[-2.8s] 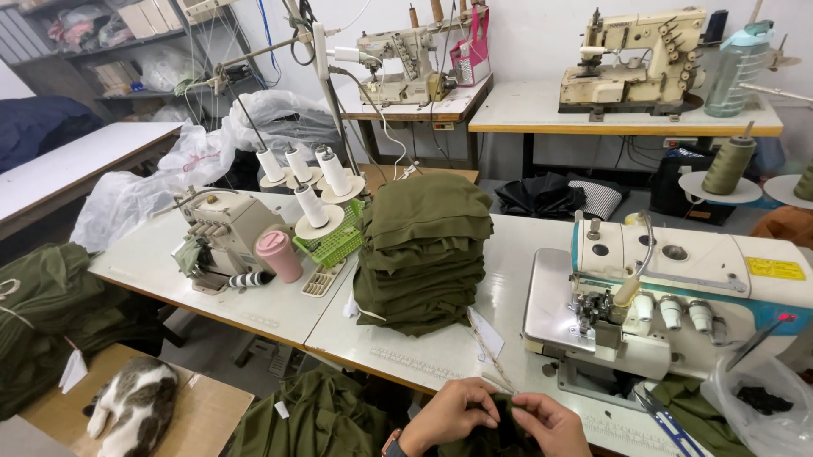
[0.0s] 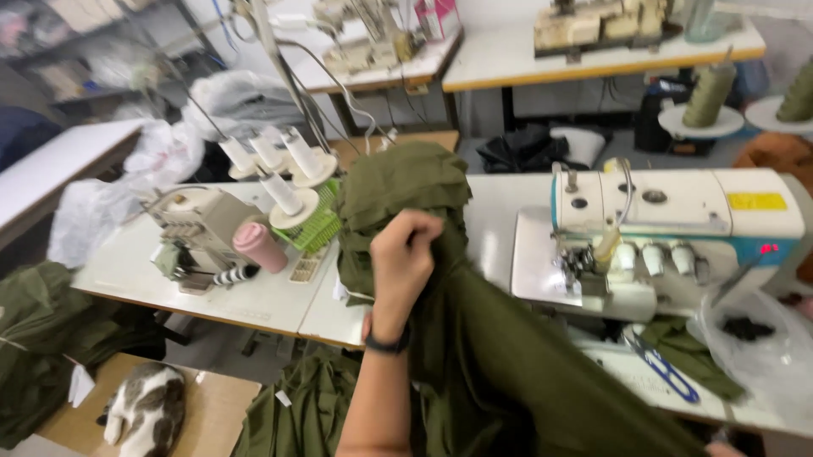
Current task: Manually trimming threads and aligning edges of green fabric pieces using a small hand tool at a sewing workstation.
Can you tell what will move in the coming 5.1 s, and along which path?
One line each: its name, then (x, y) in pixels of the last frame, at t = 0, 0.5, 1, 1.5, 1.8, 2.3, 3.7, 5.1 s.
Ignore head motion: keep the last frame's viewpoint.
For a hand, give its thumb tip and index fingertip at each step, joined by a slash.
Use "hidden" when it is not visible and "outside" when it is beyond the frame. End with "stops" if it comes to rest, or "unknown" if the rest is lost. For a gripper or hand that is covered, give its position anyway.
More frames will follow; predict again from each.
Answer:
olive green fabric garment: (521, 374) (557, 403) (545, 389) (550, 391) (550, 390) (548, 389) (551, 412) (541, 394)
left hand: (433, 229)/(444, 233) (542, 283)/(544, 284) (533, 288)/(538, 287) (534, 288)/(542, 289) (529, 295)/(539, 296) (510, 312)/(507, 307) (524, 341)/(526, 338) (566, 284)/(547, 270)
right hand: (730, 441)/(727, 443) (650, 418)/(647, 414) (536, 320)/(539, 320) (533, 326)/(539, 322) (533, 326)/(537, 327) (541, 330)/(539, 332) (558, 361)/(554, 354) (560, 328)/(559, 330)

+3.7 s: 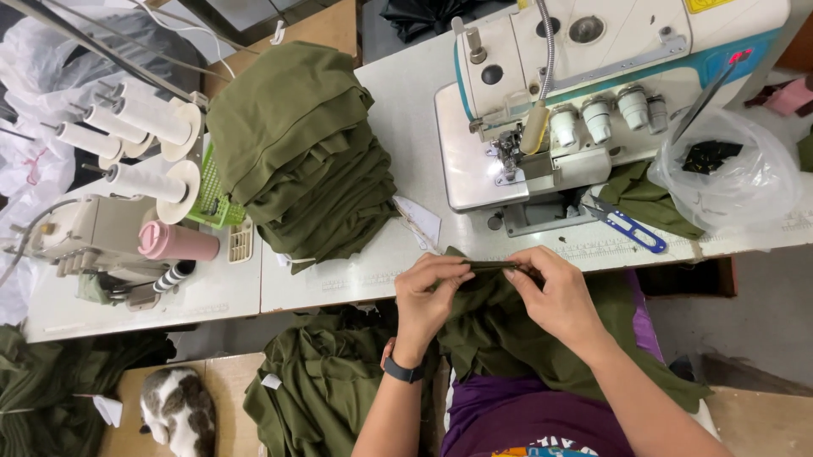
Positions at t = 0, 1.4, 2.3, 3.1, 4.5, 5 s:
olive green fabric garment: (514, 333) (503, 303) (517, 286) (499, 262) (525, 279) (526, 280)
left hand: (469, 269)/(469, 268) (505, 176)/(480, 168) (509, 189)/(501, 181) (475, 232)/(434, 206) (512, 211)/(521, 184) (514, 207)/(524, 178)
right hand: (513, 271)/(508, 264) (512, 225)/(511, 227) (531, 217)/(525, 219) (519, 194)/(523, 216) (525, 215)/(519, 212) (528, 212)/(521, 214)

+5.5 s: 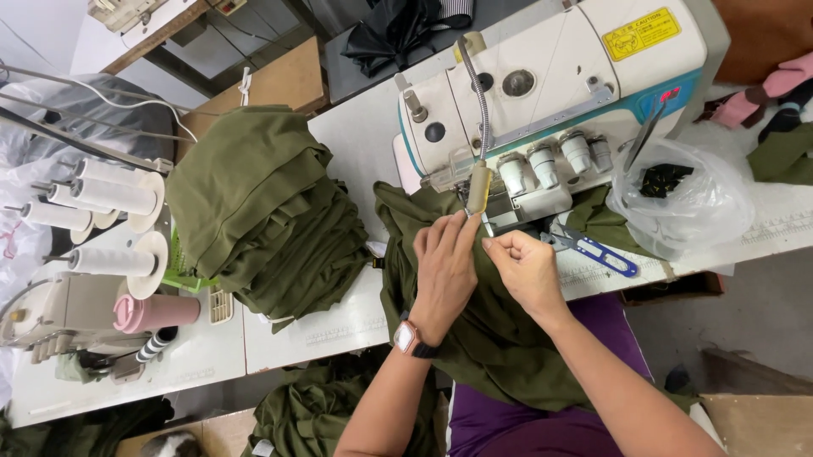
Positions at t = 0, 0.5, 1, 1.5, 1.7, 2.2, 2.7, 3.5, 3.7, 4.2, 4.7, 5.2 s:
olive green fabric garment: (485, 324) (453, 284) (433, 274) (422, 273) (422, 273) (429, 265) (422, 278) (424, 251) (431, 262) (434, 265) (431, 275) (432, 279)
left hand: (465, 241)/(475, 215) (373, 304)/(372, 308) (475, 289)/(466, 281) (492, 293)/(493, 289) (496, 281)/(486, 270) (457, 286)/(462, 290) (506, 313)/(506, 314) (456, 262)/(450, 254) (520, 332)/(506, 323) (469, 387)/(461, 383) (473, 404)/(460, 411) (406, 400)/(409, 402)
right hand: (491, 244)/(486, 248) (532, 335)/(543, 341) (517, 356)/(551, 368) (526, 304)/(526, 303) (515, 260)/(512, 249) (505, 257)/(504, 266) (507, 272)/(496, 272) (506, 287)/(501, 286) (518, 326)/(509, 323) (513, 334)/(518, 313) (530, 336)/(527, 331) (510, 319)/(520, 300)

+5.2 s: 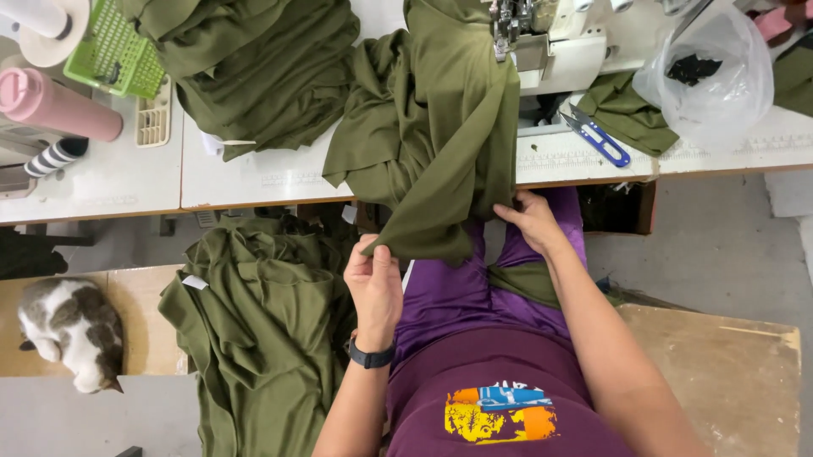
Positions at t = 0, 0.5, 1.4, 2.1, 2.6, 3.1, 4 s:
olive green fabric garment: (432, 133) (444, 133) (450, 156) (441, 151) (421, 135) (413, 121) (430, 138)
left hand: (383, 244)/(386, 247) (436, 250)/(435, 253) (500, 313)/(526, 313) (490, 302)/(493, 302) (365, 235)/(385, 242) (402, 199)/(409, 199) (484, 290)/(493, 297)
right hand: (489, 205)/(500, 192) (519, 244)/(519, 241) (523, 306)/(516, 298) (511, 284)/(507, 276) (476, 174)/(471, 159) (515, 183)/(513, 175) (520, 136)/(506, 132)

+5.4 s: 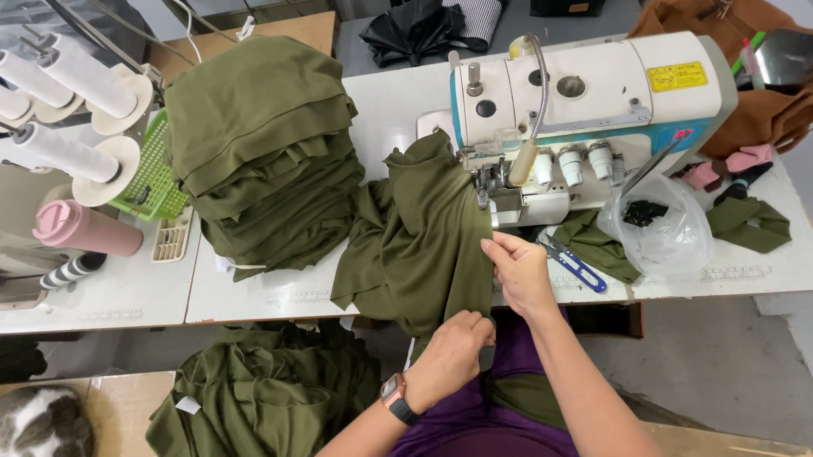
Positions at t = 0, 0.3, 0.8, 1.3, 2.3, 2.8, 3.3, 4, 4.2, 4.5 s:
olive green fabric garment: (419, 241) (421, 237) (422, 240) (415, 234) (415, 230) (418, 223) (416, 229) (409, 224) stops
left hand: (468, 342)/(485, 346) (470, 327)/(489, 332) (466, 328)/(487, 334) (485, 299)/(485, 307) (482, 249)/(492, 254) (477, 234)/(496, 236) stops
right hand: (484, 243)/(475, 236) (483, 246)/(476, 237) (481, 258)/(471, 263) (486, 248)/(481, 239) (500, 243)/(470, 252) (687, 246)/(677, 245) (664, 247)/(650, 240) (663, 238)/(661, 238) (673, 232)/(668, 229) (668, 235)/(673, 233)

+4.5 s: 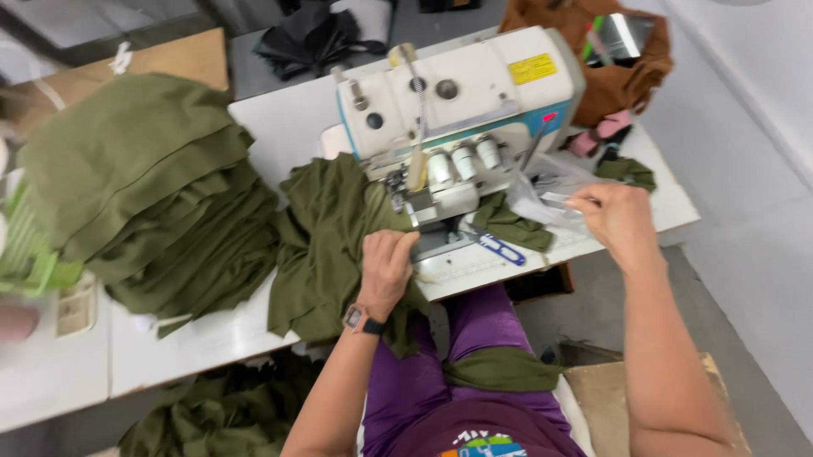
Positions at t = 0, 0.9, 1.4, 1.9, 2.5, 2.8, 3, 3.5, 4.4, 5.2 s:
small white garment label: (559, 201) (531, 240) (517, 258) (510, 266) (451, 245) (446, 237) (422, 230) (410, 224) (416, 221) hidden
left hand: (397, 242)/(417, 236) (405, 240)/(413, 238) (401, 234)/(411, 234) (406, 231)/(413, 232) (406, 229)/(411, 229) (401, 213)/(401, 222) (402, 210)/(403, 216) (393, 212)/(394, 218) (397, 210)/(396, 220) (413, 214)/(410, 224)
right hand: (569, 204)/(573, 201) (543, 250)/(540, 241) (527, 267)/(521, 255) (518, 267)/(519, 267) (457, 232)/(444, 227) (449, 218)/(444, 205) (422, 209)/(426, 200) (411, 213)/(412, 200) (435, 235)/(409, 225) (400, 260)/(408, 268)

